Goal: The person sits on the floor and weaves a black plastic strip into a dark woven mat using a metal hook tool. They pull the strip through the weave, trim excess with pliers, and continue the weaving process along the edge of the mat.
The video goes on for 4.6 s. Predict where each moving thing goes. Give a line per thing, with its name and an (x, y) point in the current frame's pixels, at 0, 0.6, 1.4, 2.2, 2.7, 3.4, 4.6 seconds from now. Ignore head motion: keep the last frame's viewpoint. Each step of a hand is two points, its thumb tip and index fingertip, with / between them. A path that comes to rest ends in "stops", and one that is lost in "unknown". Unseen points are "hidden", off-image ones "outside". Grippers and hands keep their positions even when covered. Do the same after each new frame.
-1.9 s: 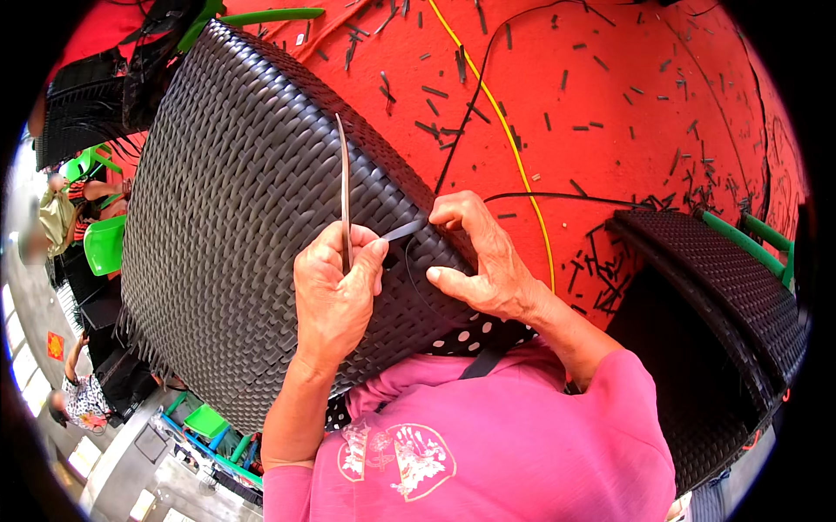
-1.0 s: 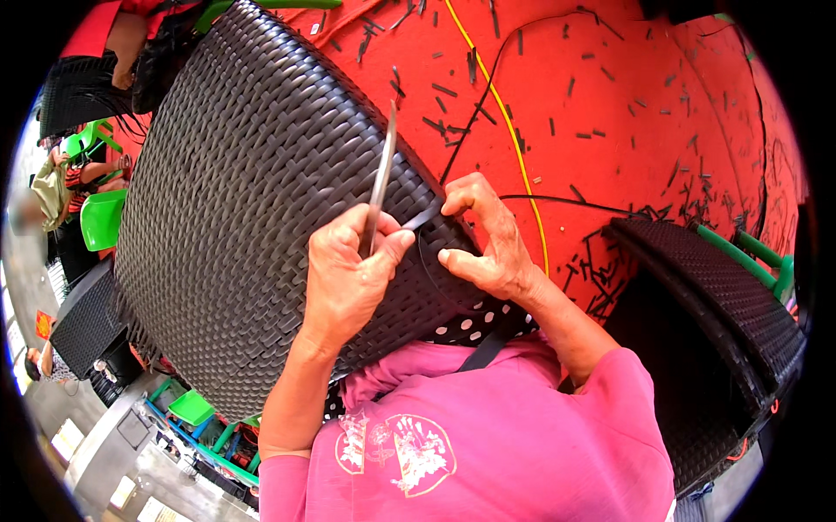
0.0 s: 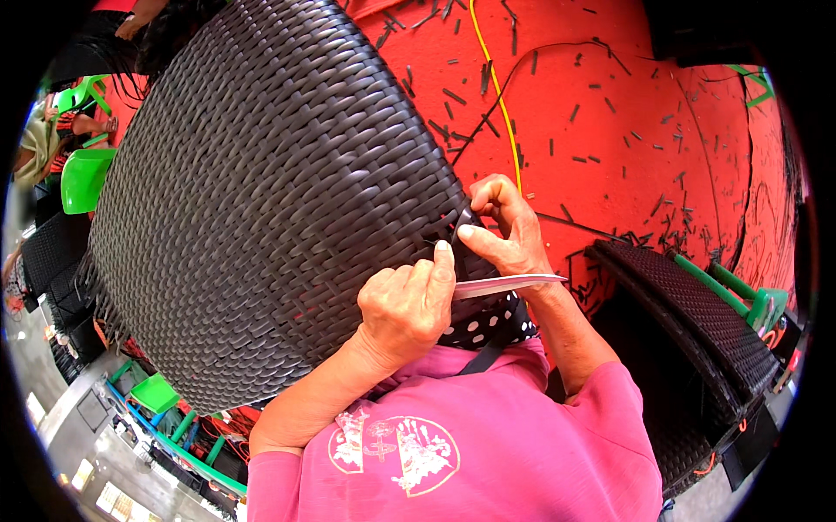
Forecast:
dark woven rattan panel: (272, 198) (269, 199) (257, 189) (261, 185) (264, 190) (252, 198) (252, 198)
metal weaving blade tool: (503, 283) (496, 285) (405, 185) (451, 241) (492, 277) (332, 170) (457, 155)
black plastic weaving strip: (457, 232) (457, 225) (447, 224) (514, 203) (458, 223) (433, 219) (451, 237)
left hand: (430, 275)/(443, 243) (436, 277)/(436, 230) (434, 236)/(423, 236) (429, 262)/(435, 247) (429, 275)/(439, 241) (377, 218)/(386, 211) (452, 226)/(443, 237)
right hand: (462, 231)/(477, 209) (465, 225)/(478, 210) (447, 268)/(482, 246) (471, 266)/(484, 269) (469, 258)/(480, 251) (462, 236)/(465, 226) (432, 240)/(431, 228)

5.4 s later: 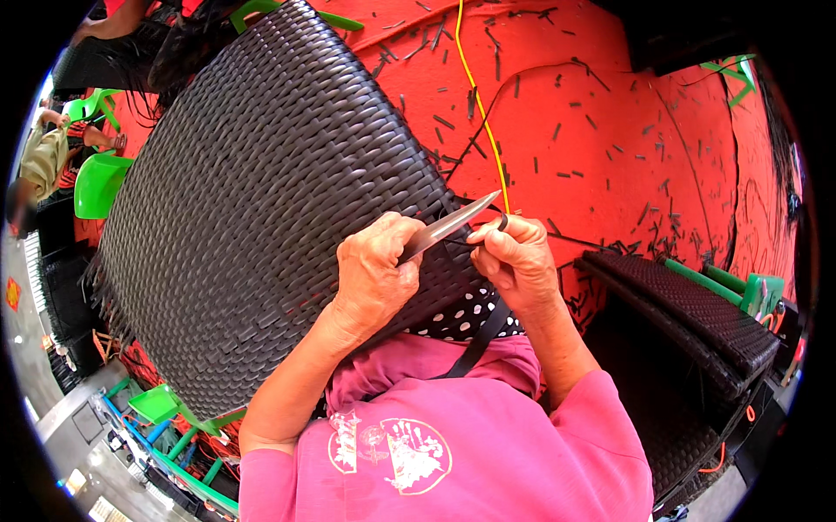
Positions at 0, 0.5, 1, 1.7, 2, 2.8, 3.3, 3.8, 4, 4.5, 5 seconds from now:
metal weaving blade tool: (447, 226) (437, 238) (432, 259) (482, 356) (416, 218) (517, 19) (393, 252) (397, 269) (396, 268) (422, 212) (431, 158)
black plastic weaving strip: (481, 235) (484, 230) (528, 295) (627, 201) (676, 167) (695, 269) (511, 259) (497, 241) (503, 207) stops
left hand: (417, 242)/(419, 232) (418, 259)/(422, 259) (426, 266)/(435, 243) (482, 334)/(487, 333) (425, 244)/(437, 230) (560, 153)/(551, 154) (416, 313)/(424, 303) (412, 308)/(420, 305) (412, 306)/(418, 303) (438, 246)/(421, 249) (423, 213)/(417, 216)
right hand: (490, 234)/(472, 236) (433, 274)/(424, 234) (467, 302)/(461, 283) (417, 299)/(417, 255) (570, 316)/(551, 302) unknown

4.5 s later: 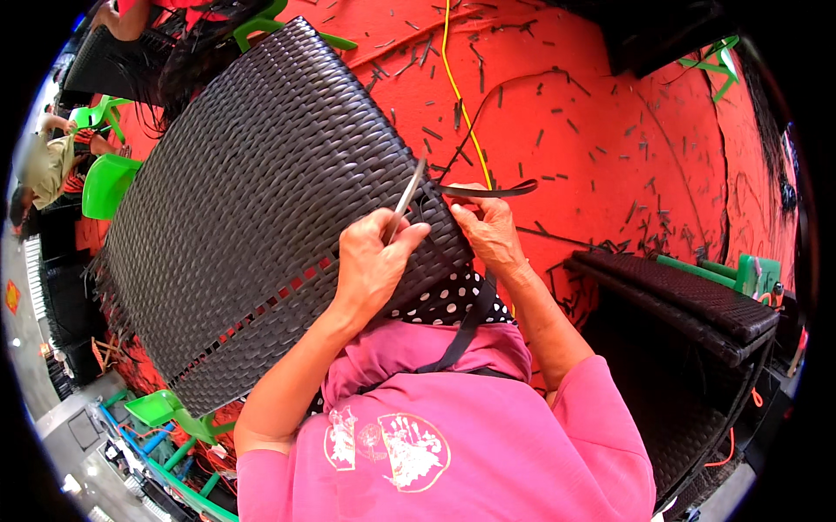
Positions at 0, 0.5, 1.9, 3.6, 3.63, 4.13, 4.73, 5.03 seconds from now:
metal weaving blade tool: (406, 200) (413, 151) (389, 181) (397, 199) (397, 199) (397, 197) (398, 203) (401, 204)
black plastic weaving strip: (483, 193) (480, 194) (456, 196) (424, 213) (424, 213) (429, 204) (428, 211) (443, 204)
left hand: (421, 230)/(406, 235) (406, 200)/(402, 203) (404, 220)/(405, 219) (406, 231)/(412, 227) (406, 231)/(412, 227) (405, 229)/(410, 224) (404, 236)/(411, 228) (404, 237)/(410, 233)
right hand: (454, 205)/(446, 194) (433, 219)/(437, 193) (430, 209)/(435, 195) (434, 204)/(425, 188) (434, 203)/(425, 187) (427, 185)/(421, 182) (427, 205)/(408, 157) (421, 196)/(405, 154)

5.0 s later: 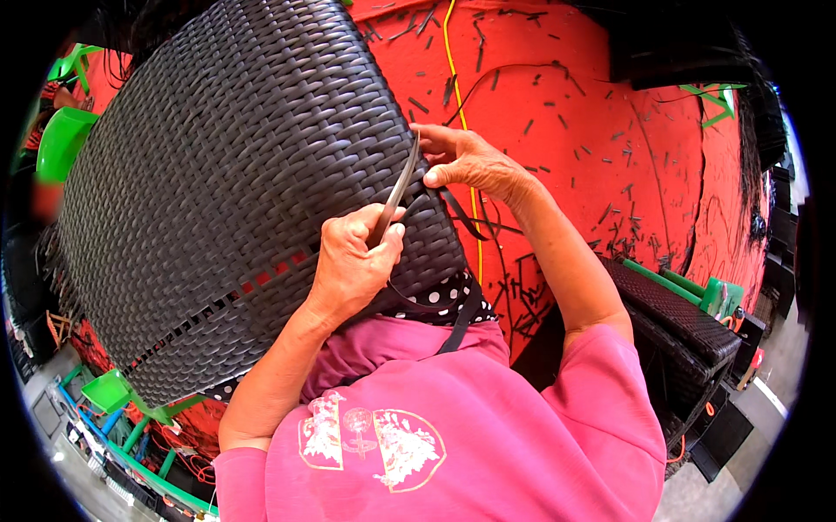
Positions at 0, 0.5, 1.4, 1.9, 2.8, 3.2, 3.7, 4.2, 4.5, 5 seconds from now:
dark woven rattan panel: (248, 189) (245, 192) (198, 228) (203, 218) (194, 236) (205, 230) (193, 237) (182, 247) (178, 276) (176, 294)
metal weaving blade tool: (398, 189) (408, 205) (352, 239) (365, 255) (389, 286) (373, 271) (371, 275) (354, 280) (360, 290) (362, 278)
black plastic weaving strip: (441, 193) (449, 195) (425, 240) (335, 374) (334, 287) stops
left hand: (398, 228)/(405, 223) (401, 234)/(401, 217) (347, 276)/(347, 273) (353, 293)/(350, 288) (346, 294)/(339, 276) (346, 292)/(337, 277) (342, 302)/(335, 285) (331, 310)/(321, 302) (340, 318)/(323, 304) (342, 306)/(324, 294)
right hand: (422, 183)/(403, 130) (418, 169)/(414, 117) (335, 212)/(335, 140) (269, 128)/(274, 75) (423, 216)/(390, 196) (392, 287)/(371, 218) (391, 294)/(375, 228) (466, 181)/(429, 184) (480, 192)/(445, 188) (486, 163)/(449, 171)

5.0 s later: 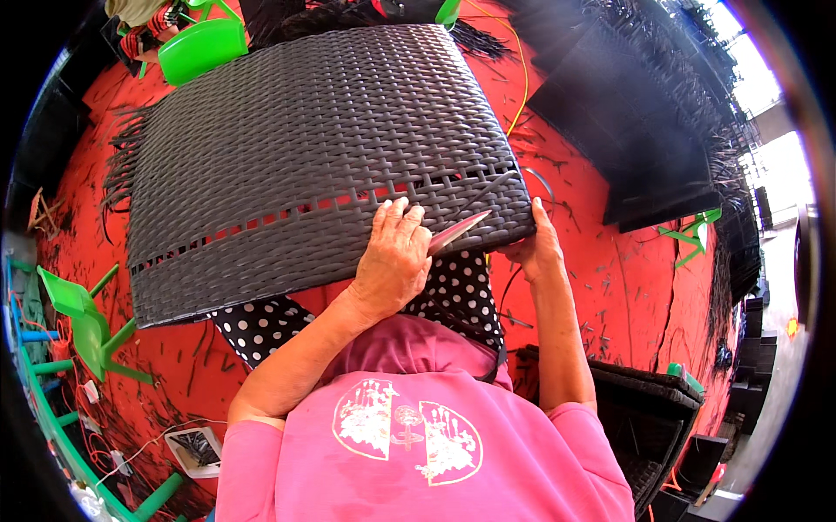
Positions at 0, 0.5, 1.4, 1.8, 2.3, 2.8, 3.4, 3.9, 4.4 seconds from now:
dark woven rattan panel: (320, 163) (332, 164) (352, 157) (355, 158) (360, 147) (353, 150) (352, 142) (345, 151) (325, 148)
metal weaving blade tool: (458, 231) (455, 238) (448, 264) (441, 261) (428, 250) (432, 254) (428, 245) (443, 262) (431, 245)
left hand: (426, 258)/(424, 236) (422, 262)/(424, 243) (411, 285)/(408, 266) (404, 278)/(406, 265) (404, 262)/(403, 256) (402, 270)/(404, 261) (401, 267)/(402, 251) (404, 276)/(407, 260) (401, 268)/(393, 254)
right hand: (537, 199)/(509, 206) (531, 208)/(504, 216) (559, 165)/(570, 148) (510, 177)/(513, 134) (492, 158)/(505, 128) (488, 135)/(500, 154) (473, 122)/(488, 97) (415, 126)/(418, 89) (386, 177)/(388, 112)

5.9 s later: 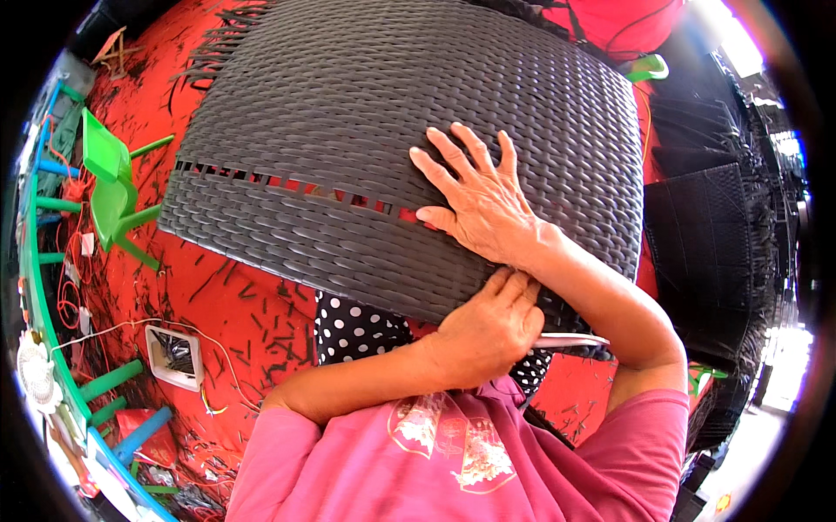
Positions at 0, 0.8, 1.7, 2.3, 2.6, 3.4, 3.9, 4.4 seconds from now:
dark woven rattan panel: (411, 154) (366, 157) (511, 168) (483, 118) (480, 121) (438, 115) (413, 118) (399, 115)
metal weaving blade tool: (568, 341) (568, 342) (544, 290) (504, 240) (494, 227) (485, 238) (458, 235) (442, 230)
black plastic weaving strip: hidden hidden (628, 282) (548, 375) (546, 368) (498, 374) (463, 371) (452, 357)
left hand: (520, 335)/(520, 314) (522, 337)/(522, 314) (520, 310)/(524, 302) (509, 272)/(500, 272) (507, 266)/(493, 266) (487, 273)/(480, 266) (451, 266)/(449, 265) (437, 254)/(429, 254)
right hand: (421, 209)/(420, 148) (379, 145)/(379, 103) (640, 287)/(657, 269) (573, 315)/(597, 291) (566, 314)/(593, 290) (533, 329)/(568, 304) (506, 339)/(555, 306) (487, 341)/(549, 294)

